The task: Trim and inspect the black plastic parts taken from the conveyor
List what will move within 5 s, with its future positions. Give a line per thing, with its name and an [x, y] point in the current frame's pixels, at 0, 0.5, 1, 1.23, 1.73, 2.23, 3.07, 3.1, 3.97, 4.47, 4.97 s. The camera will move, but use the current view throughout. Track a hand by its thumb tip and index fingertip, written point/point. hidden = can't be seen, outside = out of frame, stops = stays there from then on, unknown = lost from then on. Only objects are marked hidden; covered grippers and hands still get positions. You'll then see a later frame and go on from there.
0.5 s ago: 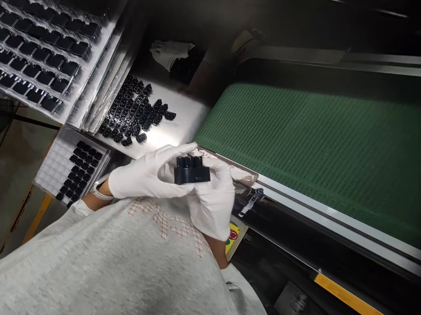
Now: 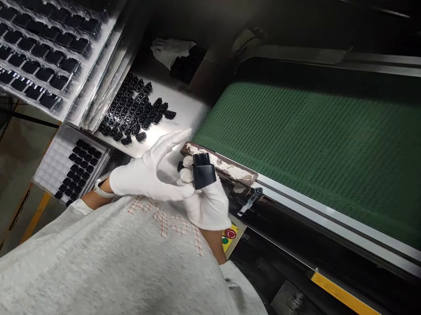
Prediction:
black plastic housing: [203, 171] [194, 178] [192, 182] [193, 172] [193, 180] [191, 168] [195, 174] [196, 174] [190, 180] [190, 184] [185, 172]
left hand: [187, 195]/[194, 130] [203, 160]/[216, 165] [203, 166]/[214, 168] [201, 176]/[211, 165] [198, 171]/[213, 165] [194, 183]/[202, 161] [197, 196]/[207, 159] [198, 196]/[208, 159] [196, 156]/[208, 167] [196, 162]/[213, 170] [190, 160]/[204, 163]
right hand: [198, 173]/[195, 162] [180, 176]/[189, 156] [177, 176]/[188, 158] [175, 175]/[189, 157] [175, 179]/[190, 156] [178, 172]/[191, 150] unknown

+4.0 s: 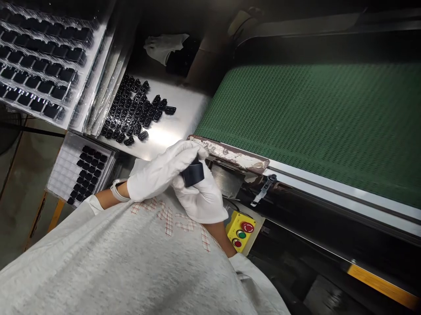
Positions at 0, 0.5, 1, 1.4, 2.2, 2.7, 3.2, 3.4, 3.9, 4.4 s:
black plastic housing: [193, 172] [193, 176] [187, 165] [189, 160] [194, 162] [196, 160] [189, 170] [187, 169] [189, 171] [181, 166]
left hand: [195, 147]/[211, 157] [196, 153]/[215, 159] [190, 152]/[206, 154] [187, 141]/[207, 152] [178, 136]/[206, 141] [184, 142]/[204, 144] [201, 143]/[177, 157] [196, 141]/[172, 156] [189, 142]/[168, 156] [186, 142]/[188, 157]

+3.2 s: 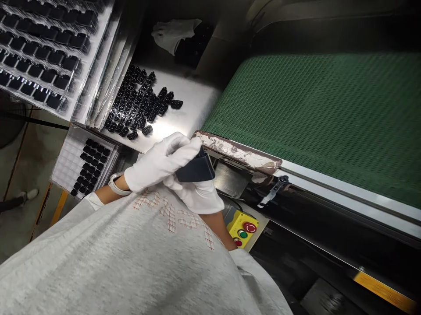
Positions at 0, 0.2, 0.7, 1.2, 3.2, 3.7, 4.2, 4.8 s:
black plastic housing: [195, 167] [193, 167] [195, 168] [187, 163] hidden hidden hidden hidden
left hand: [211, 139]/[184, 153] [205, 137]/[178, 152] [198, 138]/[174, 152] [194, 137]/[195, 154] unknown
right hand: [176, 172]/[172, 169] [174, 177]/[171, 171] [172, 180]/[169, 162] [174, 166]/[180, 154] unknown

